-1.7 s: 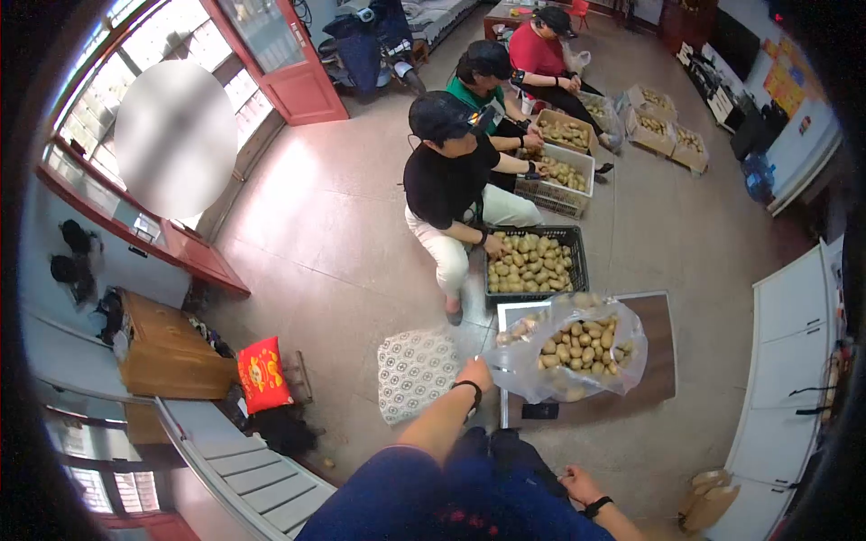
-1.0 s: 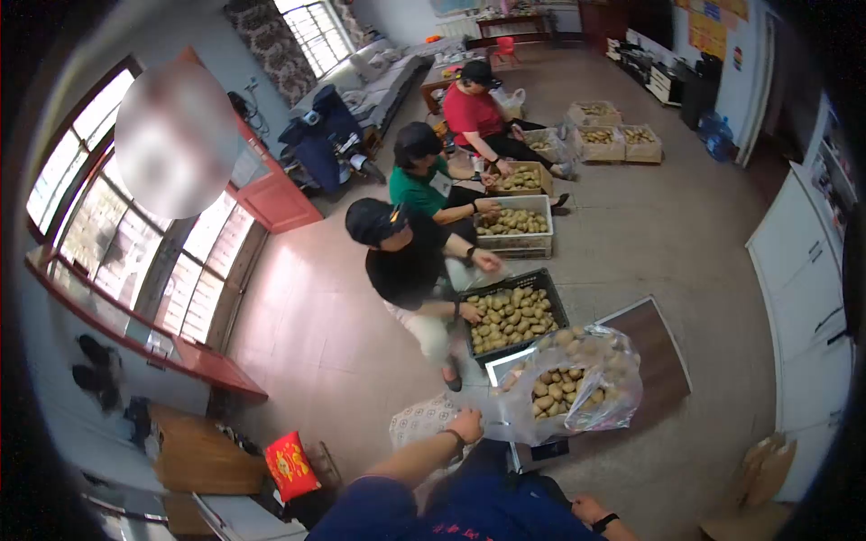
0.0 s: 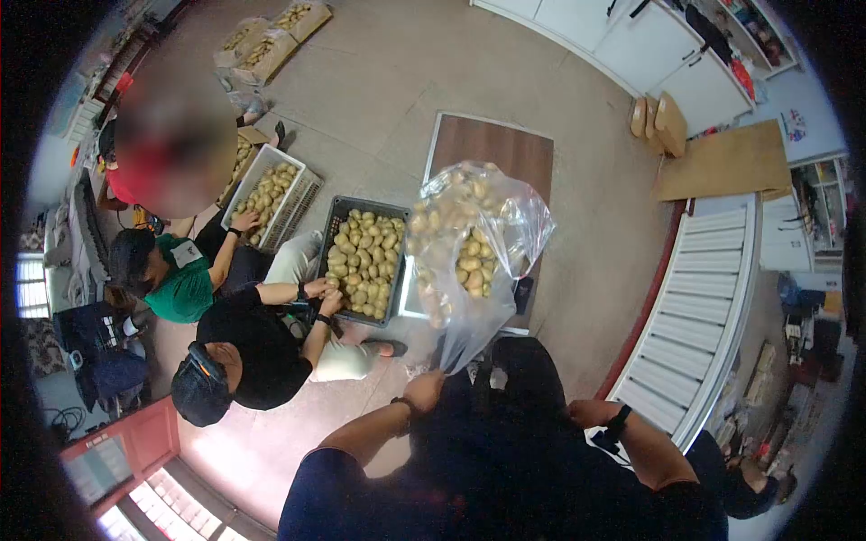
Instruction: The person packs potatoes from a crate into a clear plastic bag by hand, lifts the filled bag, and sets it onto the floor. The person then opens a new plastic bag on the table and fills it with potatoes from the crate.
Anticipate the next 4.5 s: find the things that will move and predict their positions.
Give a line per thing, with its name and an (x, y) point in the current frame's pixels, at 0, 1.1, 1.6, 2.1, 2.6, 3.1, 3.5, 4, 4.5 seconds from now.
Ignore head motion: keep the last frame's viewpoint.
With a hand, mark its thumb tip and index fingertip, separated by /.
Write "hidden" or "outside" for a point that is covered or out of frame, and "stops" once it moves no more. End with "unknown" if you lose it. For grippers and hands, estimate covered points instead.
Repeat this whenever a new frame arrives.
left hand: (440, 379)/(439, 379) (418, 358)/(416, 347) (410, 345)/(412, 337) (394, 368)/(390, 363) (396, 378)/(395, 376) (392, 355)/(391, 355) (390, 366)/(390, 364) (430, 507)/(434, 497) (411, 502)/(414, 493)
right hand: (574, 440)/(557, 424) (480, 370)/(476, 370) (461, 355)/(455, 352) (446, 366)/(445, 362) (447, 356)/(445, 348) (449, 352)/(449, 347) (450, 358)/(452, 352) (473, 380)/(470, 379) (471, 388)/(468, 388)

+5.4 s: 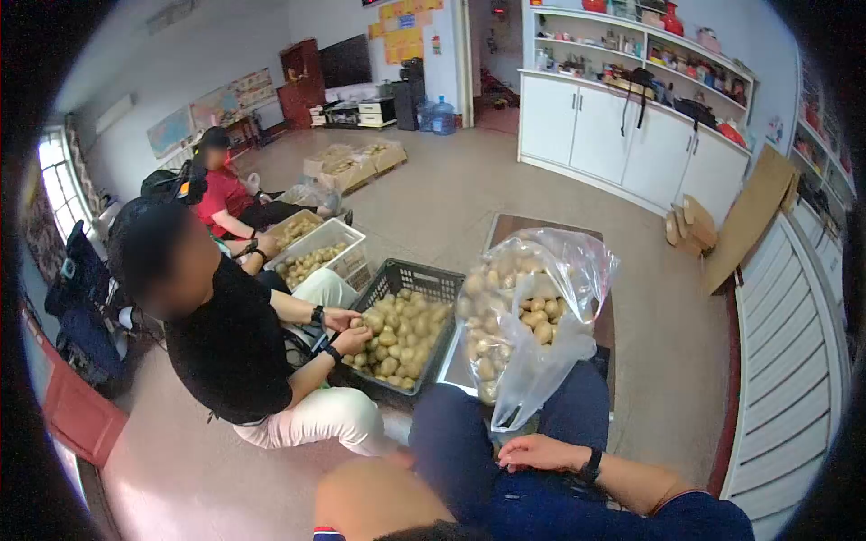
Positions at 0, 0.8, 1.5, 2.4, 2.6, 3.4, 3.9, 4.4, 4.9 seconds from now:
left hand: (343, 499)/(350, 484) (458, 538)/(452, 518) (444, 442)/(440, 422) (476, 297)/(471, 276) (475, 248)/(469, 226) (490, 269)/(484, 244) (542, 330)/(547, 315) (516, 342)/(523, 319) (501, 328)/(502, 322)
right hand: (506, 460)/(500, 460) (527, 465)/(521, 466) (538, 430)/(527, 424) (663, 256)/(661, 206) (670, 217)/(664, 169) (653, 239)/(658, 193) (579, 281)/(591, 273) (541, 280)/(547, 277) (546, 239)/(545, 241)

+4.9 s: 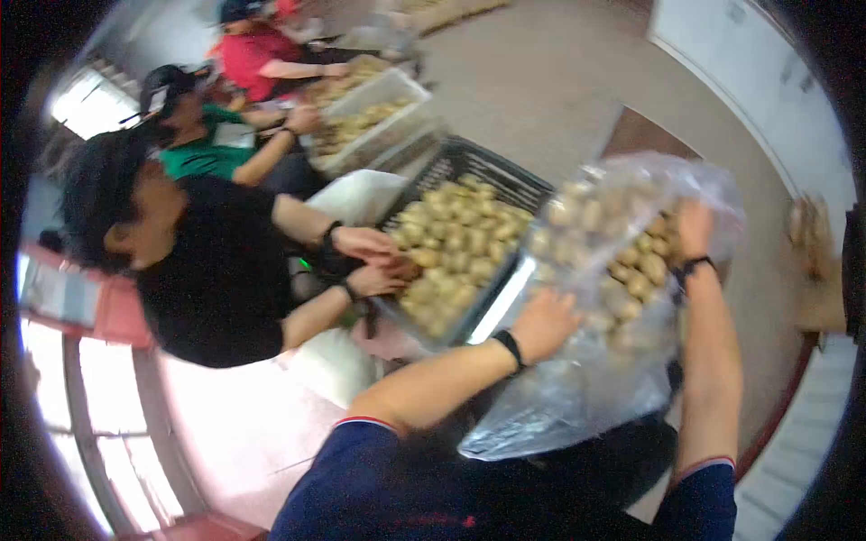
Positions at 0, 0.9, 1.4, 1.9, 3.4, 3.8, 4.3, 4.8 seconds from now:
clear plastic bag of potatoes: (629, 270) (622, 296) (611, 299) (603, 306) (616, 305) (614, 297) stops
yellow-brown potato: hidden hidden hidden hidden (552, 405) (560, 354) (563, 362) (501, 289)
left hand: (566, 320)/(573, 310) (583, 329)/(610, 314) (515, 299)/(517, 295) (507, 342)/(513, 326) (526, 441)/(532, 433) (555, 338)/(556, 339) (566, 341)/(572, 348) (493, 275)/(504, 276)
right hand: (682, 198)/(678, 197) (584, 398)/(597, 358) (592, 406)/(600, 368) (595, 421)/(603, 398) (585, 395)/(594, 372) (583, 382)/(589, 359) (559, 365)/(570, 342) (601, 367)/(622, 350)

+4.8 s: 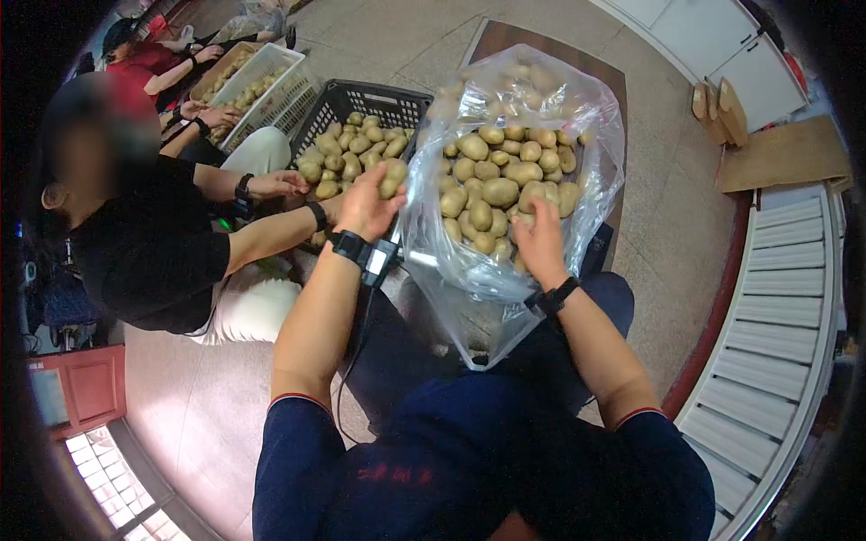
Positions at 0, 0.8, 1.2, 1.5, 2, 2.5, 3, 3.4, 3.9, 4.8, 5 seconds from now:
yellow-brown potato: (394, 176) (352, 187) (351, 183) (348, 181) hidden hidden hidden hidden hidden hidden hidden
yellow-brown potato: (532, 196) (537, 202) (534, 205) (527, 212) (499, 222) (469, 221) (463, 216) (407, 175) (367, 182) (362, 192) hidden
left hand: (382, 163)/(393, 163) (367, 179)/(356, 181) (348, 179)/(336, 167) (352, 174)/(350, 174) (388, 165)/(393, 163) (463, 197)/(469, 208) (454, 194)/(464, 201) (396, 158)/(413, 161) (354, 167)/(367, 170) (355, 174)/(359, 175) (363, 174)/(369, 174)
right hand: (515, 218)/(530, 197) (522, 208)/(536, 176) (520, 213)/(537, 184) (511, 216)/(530, 188) (503, 202)/(492, 214) (477, 188)/(465, 221) (475, 197)/(474, 222) (536, 211)/(542, 212) (518, 231)/(529, 207) (519, 228)/(532, 204) (523, 221)/(524, 212)

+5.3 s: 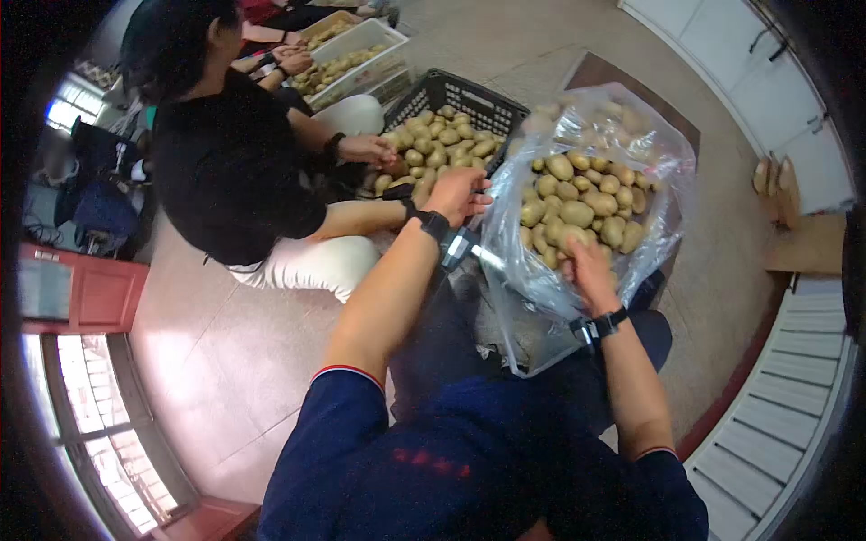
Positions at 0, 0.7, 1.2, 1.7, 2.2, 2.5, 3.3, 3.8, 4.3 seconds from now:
yellow-brown potato: (572, 241) (526, 212) (474, 176) (450, 178) (446, 175) (443, 175) hidden hidden hidden
yellow-brown potato: hidden hidden hidden hidden hidden hidden (571, 269) (576, 267) (587, 258)
left hand: (480, 167)/(483, 170) (529, 187)/(533, 197) (467, 158)/(476, 164) (447, 162)/(451, 161) (446, 165)/(448, 161) (448, 175)/(443, 171) (435, 167)/(435, 162) (466, 161)/(472, 163) (498, 170)/(502, 173)
right hand: (575, 235)/(568, 242) (548, 227)/(545, 227) (571, 261)/(577, 254) (555, 270)/(569, 258) (554, 275)/(570, 260) (554, 276)/(570, 264) (567, 270)/(574, 258) (582, 258)/(580, 253) (600, 245)/(594, 241)

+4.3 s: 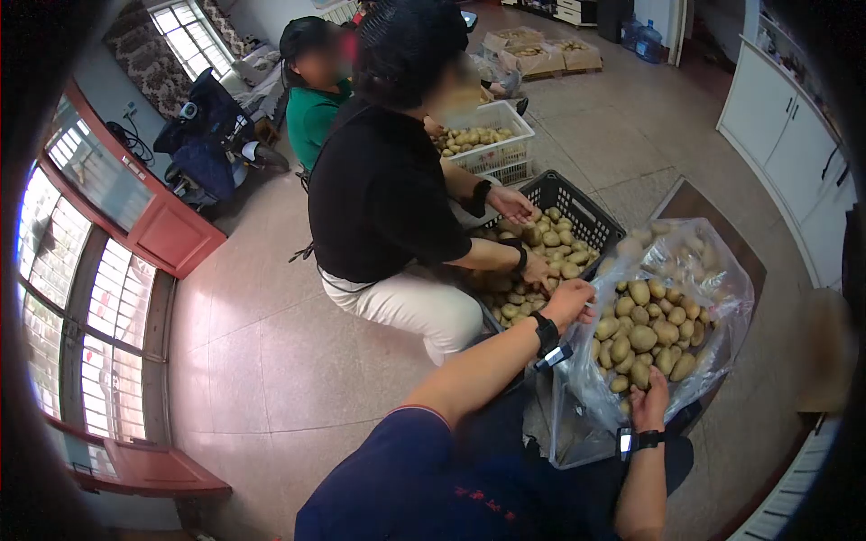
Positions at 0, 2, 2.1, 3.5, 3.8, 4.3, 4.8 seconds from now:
yellow-brown potato: (641, 377) (548, 269) (545, 267) (525, 262) (527, 261) hidden hidden
left hand: (592, 285)/(594, 288) (546, 265)/(548, 258) (549, 266)/(546, 259) (522, 258)/(520, 246) (522, 260)/(522, 247) (530, 260)/(531, 248) (567, 265)/(569, 264)
right hand: (655, 369)/(651, 363) (618, 385)/(626, 373) (619, 386)/(627, 376) stops

